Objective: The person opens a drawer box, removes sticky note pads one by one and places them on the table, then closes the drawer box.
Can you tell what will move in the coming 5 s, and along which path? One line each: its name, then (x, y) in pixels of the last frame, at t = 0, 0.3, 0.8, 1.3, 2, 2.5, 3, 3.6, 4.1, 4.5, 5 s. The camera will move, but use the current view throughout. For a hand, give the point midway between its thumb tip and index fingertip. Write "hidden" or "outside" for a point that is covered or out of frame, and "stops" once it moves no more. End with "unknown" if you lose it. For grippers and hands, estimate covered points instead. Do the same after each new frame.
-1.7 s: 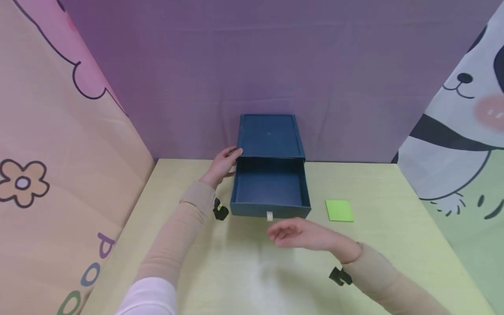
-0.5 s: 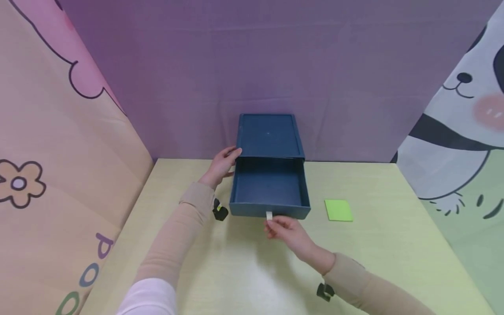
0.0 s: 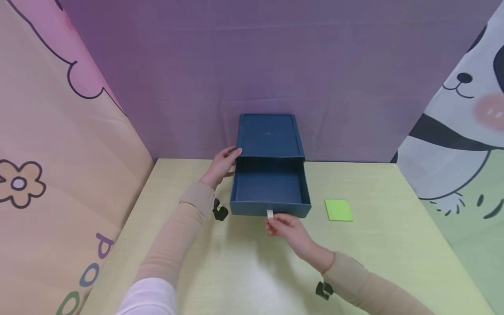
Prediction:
dark blue drawer with white pull tab: (270, 207) (270, 205) (270, 204) (272, 202) (272, 197) (272, 191) (272, 188) (271, 185) (271, 181) (271, 179) (270, 177)
right hand: (268, 222) (268, 221) (269, 218) (270, 216) (270, 210) (271, 205) (270, 202) (269, 197) (268, 192) (268, 190) (268, 186)

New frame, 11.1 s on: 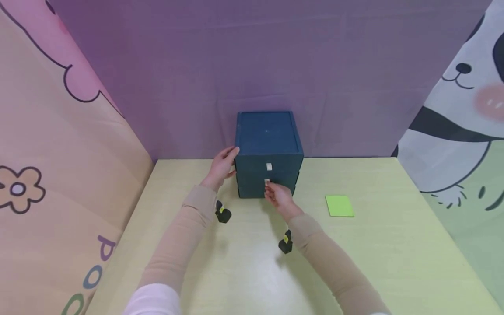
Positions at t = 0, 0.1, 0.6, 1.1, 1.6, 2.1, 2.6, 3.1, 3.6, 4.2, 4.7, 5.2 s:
dark blue drawer with white pull tab: (267, 179) (267, 179) (268, 180) (268, 182) (268, 183) (268, 186) (268, 187) (269, 189) stops
right hand: (267, 184) (267, 184) (267, 185) (267, 187) (268, 189) (268, 192) (269, 193) (269, 195) (268, 198) stops

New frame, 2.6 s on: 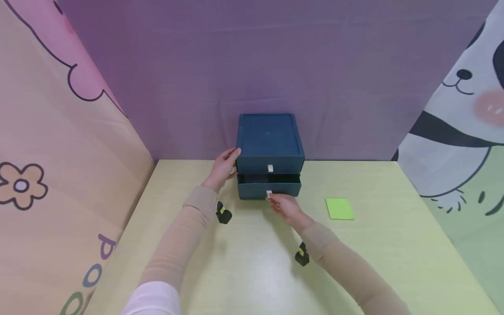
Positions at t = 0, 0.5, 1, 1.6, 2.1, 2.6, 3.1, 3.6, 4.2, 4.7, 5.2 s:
dark blue drawer with white pull tab: (269, 190) (270, 192) (269, 194) (270, 194) (269, 195) (270, 196) (270, 197) (271, 200) (271, 202) (271, 205) (271, 208)
right hand: (269, 196) (270, 198) (269, 201) (271, 202) (270, 203) (271, 204) (271, 206) (272, 208) (272, 211) (272, 214) (272, 217)

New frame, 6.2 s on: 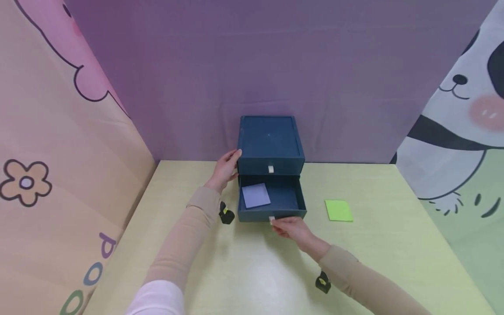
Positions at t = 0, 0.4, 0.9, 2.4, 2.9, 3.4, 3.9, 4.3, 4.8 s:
dark blue drawer with white pull tab: (272, 214) (272, 216) (272, 219) (272, 226) (273, 229) (273, 232) (272, 231) (266, 230) (266, 230)
right hand: (273, 223) (274, 226) (273, 228) (274, 237) (274, 239) (274, 242) (272, 246) (268, 262) (263, 241)

